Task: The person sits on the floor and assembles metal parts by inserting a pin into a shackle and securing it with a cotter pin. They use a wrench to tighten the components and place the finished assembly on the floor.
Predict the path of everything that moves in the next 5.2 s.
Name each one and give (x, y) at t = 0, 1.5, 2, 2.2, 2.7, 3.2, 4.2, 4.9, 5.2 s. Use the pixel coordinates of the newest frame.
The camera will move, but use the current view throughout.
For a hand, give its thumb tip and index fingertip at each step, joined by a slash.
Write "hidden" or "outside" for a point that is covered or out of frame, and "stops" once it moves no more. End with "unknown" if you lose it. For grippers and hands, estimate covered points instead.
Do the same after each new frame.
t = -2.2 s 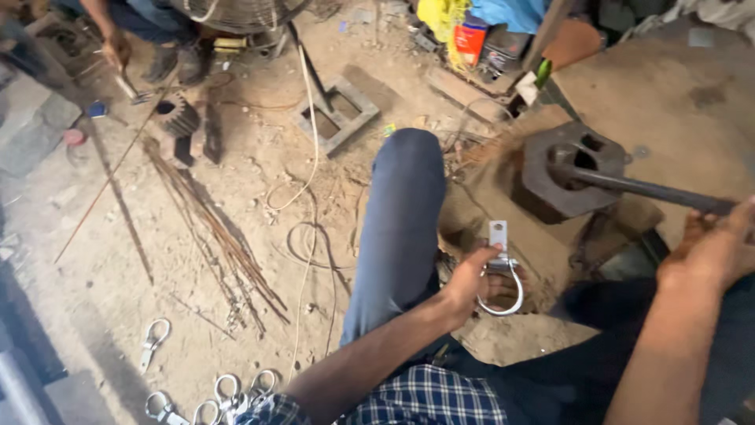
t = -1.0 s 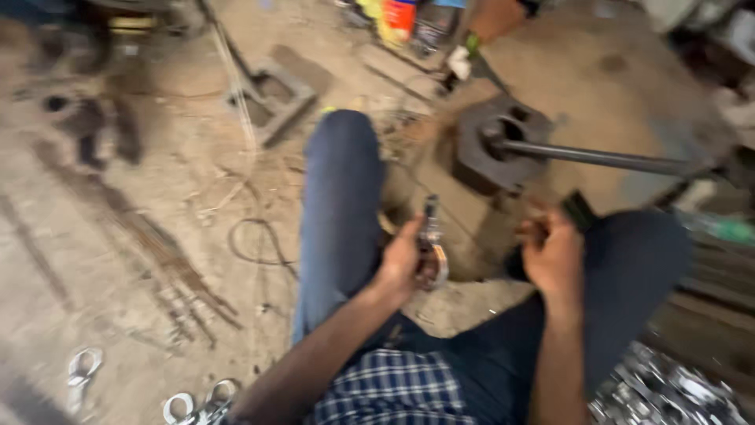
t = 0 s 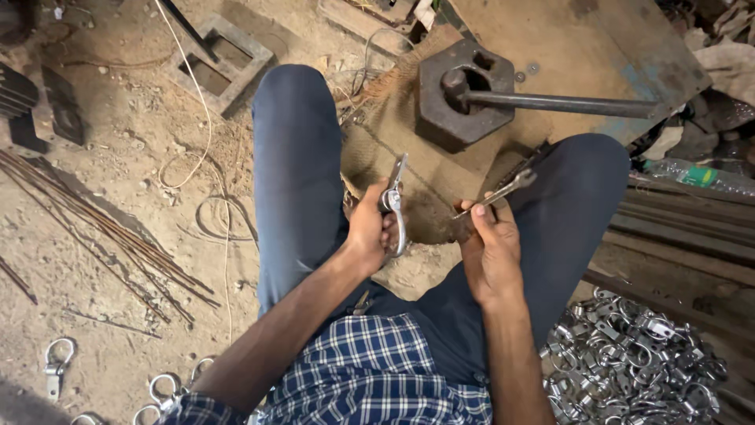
silver metal shackle with flat tab and bolt: (394, 207) (394, 207) (407, 217) (417, 216) (420, 225) (418, 230) (418, 233) (407, 213) (422, 216)
small open-ended steel wrench: (495, 195) (434, 231) (435, 232) (438, 232) (446, 238) (446, 244) (437, 264) (428, 246) (442, 246)
left hand: (383, 181)/(392, 206) (386, 185)/(398, 202) (392, 193)/(404, 196) (400, 203)/(399, 200) (406, 196)/(417, 200) (409, 208)/(418, 231) (424, 206)/(422, 220) (404, 200)/(399, 205) (417, 200)/(413, 197)
right hand: (477, 209)/(484, 198) (430, 236)/(433, 220) (431, 237)/(431, 230) (435, 236)/(431, 226) (449, 242)/(449, 234) (441, 253)/(447, 236) (435, 265)/(417, 279) (425, 253)/(429, 253) (434, 250)/(431, 254)

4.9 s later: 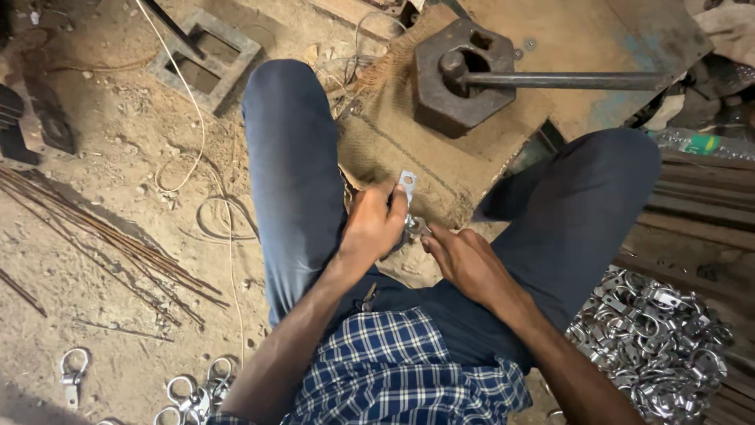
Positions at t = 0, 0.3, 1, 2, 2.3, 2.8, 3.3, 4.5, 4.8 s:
silver metal shackle with flat tab and bolt: (405, 203) (420, 205) (446, 172) (413, 125) (403, 114) (426, 140) (424, 135) (415, 135) (430, 146)
small open-ended steel wrench: (428, 235) (442, 234) (476, 185) hidden hidden (461, 145) hidden (460, 174) (480, 155)
left hand: (401, 190)/(397, 195) (413, 190)/(410, 186) (438, 176)/(428, 165) (411, 124)/(415, 133) (398, 120)/(403, 122) (418, 139)/(416, 147) (415, 136)/(416, 142) (409, 137)/(412, 140) (422, 148)/(420, 153)
right hand: (426, 242)/(430, 241) (434, 239)/(432, 243) (476, 196)/(467, 184) (441, 169)/(435, 152) (425, 176)/(430, 139) (460, 143)/(451, 133) (446, 174)/(443, 157) (466, 184)/(463, 165) (485, 160)/(486, 149)

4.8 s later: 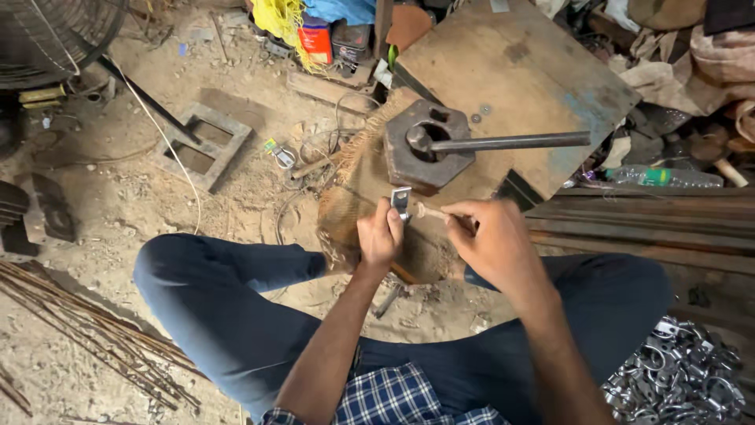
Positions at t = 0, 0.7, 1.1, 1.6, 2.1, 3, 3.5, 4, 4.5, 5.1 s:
silver metal shackle with flat tab and bolt: (401, 205) (410, 212) (409, 211) (402, 206) (381, 185) (374, 189) (406, 207) (413, 216) (404, 209) (368, 190)
small open-ended steel wrench: (441, 215) hidden hidden (420, 214) (416, 215) (407, 217) (426, 210) (418, 205) (411, 212) (392, 228)
left hand: (393, 208)/(392, 212) (404, 216)/(401, 219) (402, 214)/(398, 215) (394, 209)/(398, 207) (378, 193)/(383, 201) (372, 192)/(379, 200) (398, 211)/(394, 216) (406, 221)/(399, 222) (396, 212)/(398, 212) (364, 190)/(376, 206)
right hand: (446, 220)/(447, 209) (424, 210)/(425, 204) (415, 208)/(428, 201) (418, 212)/(422, 204) (410, 223)/(405, 219) (421, 231)/(413, 206) (437, 194)/(433, 184) (419, 188)/(420, 165) (416, 181)/(415, 165) (402, 254)/(395, 241)

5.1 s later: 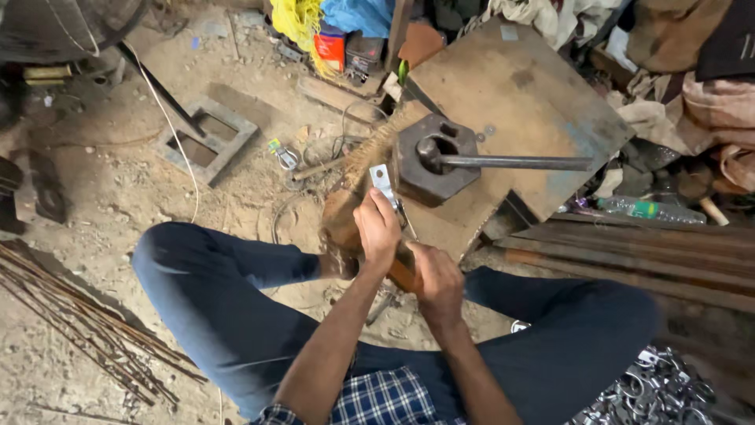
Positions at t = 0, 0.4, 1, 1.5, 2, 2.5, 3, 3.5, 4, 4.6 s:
silver metal shackle with flat tab and bolt: (385, 189) (404, 196) (423, 217) (411, 206) (389, 184) (409, 204) (419, 211) (415, 210) (392, 182) (396, 195)
small open-ended steel wrench: (409, 228) (445, 225) (448, 211) (437, 217) (409, 224) (450, 212) (453, 205) (436, 210) (411, 229) (437, 222)
left hand: (381, 188)/(390, 205) (397, 199)/(400, 207) (416, 220)/(413, 222) (405, 207)/(408, 211) (382, 183)/(391, 198) (402, 208)/(405, 216) (412, 214)/(409, 220) (409, 212)/(410, 217) (384, 180)/(390, 193) (394, 200)/(397, 205)
right hand: (417, 254)/(412, 241) (462, 233)/(456, 226) (459, 177)/(450, 199) (454, 201)/(445, 213) (410, 261)/(408, 241) (472, 197)/(457, 196) (469, 176)/(460, 182) (445, 177)/(442, 186) (412, 256)/(409, 251) (445, 229)/(443, 217)

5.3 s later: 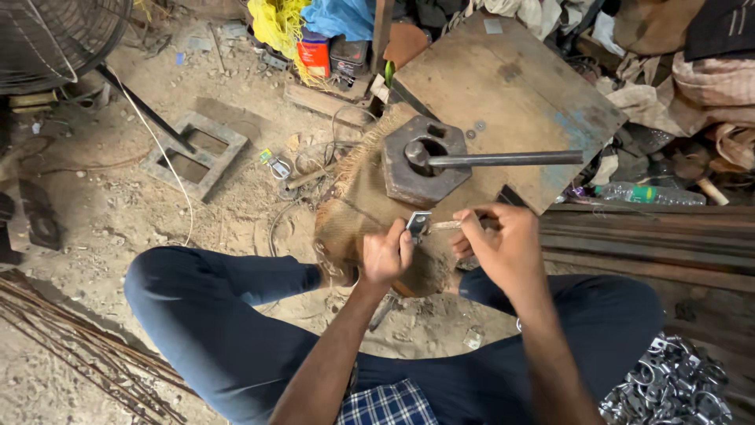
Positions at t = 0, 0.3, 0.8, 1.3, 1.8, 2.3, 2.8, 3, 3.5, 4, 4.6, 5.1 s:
silver metal shackle with flat tab and bolt: (416, 227) (419, 230) (418, 228) (417, 223) (411, 214) (388, 197) (397, 213) (403, 218) (406, 217) (382, 199) (383, 201) (383, 260)
small open-ended steel wrench: (452, 224) (442, 228) (437, 223) (437, 212) (433, 208) (408, 244) (439, 239) (443, 236) (425, 229) (403, 235) (428, 236) (429, 238)
left hand: (408, 229)/(405, 232) (409, 234)/(405, 236) (410, 231)/(405, 232) (409, 226)/(403, 234) (403, 216)/(403, 224) (380, 197)/(390, 212) (390, 215)/(394, 221) (395, 220)/(396, 223) (396, 218)/(401, 223) (376, 203)/(385, 215) (377, 207)/(377, 202) (373, 263)/(375, 256)
right hand: (464, 214)/(457, 218) (447, 215)/(445, 219) (439, 212)/(438, 217) (438, 204)/(433, 187) (430, 201)/(427, 198) (405, 282)/(403, 272) (461, 241)/(446, 237) (460, 225)/(447, 230) (435, 208)/(428, 220) (412, 268)/(405, 259) (442, 262)/(437, 251) (442, 259)/(438, 248)

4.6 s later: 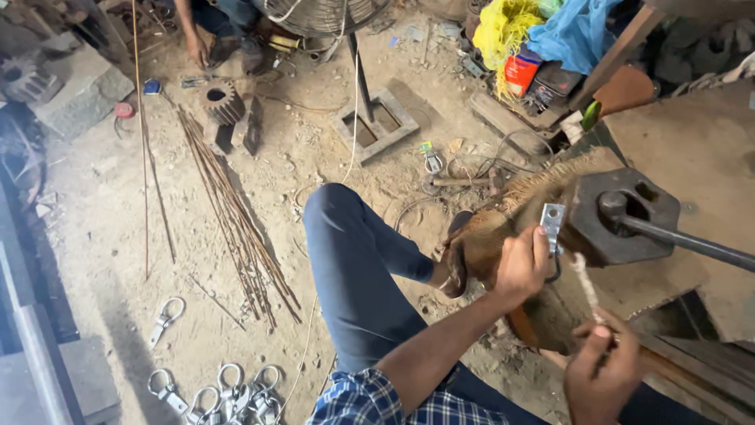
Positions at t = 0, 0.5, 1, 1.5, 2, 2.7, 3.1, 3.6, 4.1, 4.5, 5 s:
silver metal shackle with flat tab and bolt: (551, 234) (515, 290) (547, 302) (536, 301) (515, 293) (522, 302) (521, 302) (520, 303) (517, 302) (523, 320) (503, 289)
small open-ended steel wrench: (589, 290) (586, 293) (588, 281) (588, 281) (579, 282) (600, 305) (608, 312) (588, 310) (568, 325) (568, 334) (539, 313)
left hand: (543, 237)/(543, 232) (505, 287)/(508, 282) (542, 292)/(542, 289) (531, 285)/(530, 288) (514, 264)/(514, 291) (536, 314)/(534, 281) (530, 296)/(536, 298) (530, 320)/(539, 295) (528, 326)/(525, 323) (516, 335)/(516, 325) (511, 308)/(514, 293)
right hand: (595, 324)/(594, 311) (594, 322)/(593, 309) (557, 319)/(557, 316) (544, 319)/(551, 314) (578, 315)/(591, 293) (610, 324)/(605, 319) (626, 324)/(616, 329) (605, 330)/(610, 311) (600, 339)/(590, 328) (602, 340)/(589, 328) (558, 316)/(551, 328)

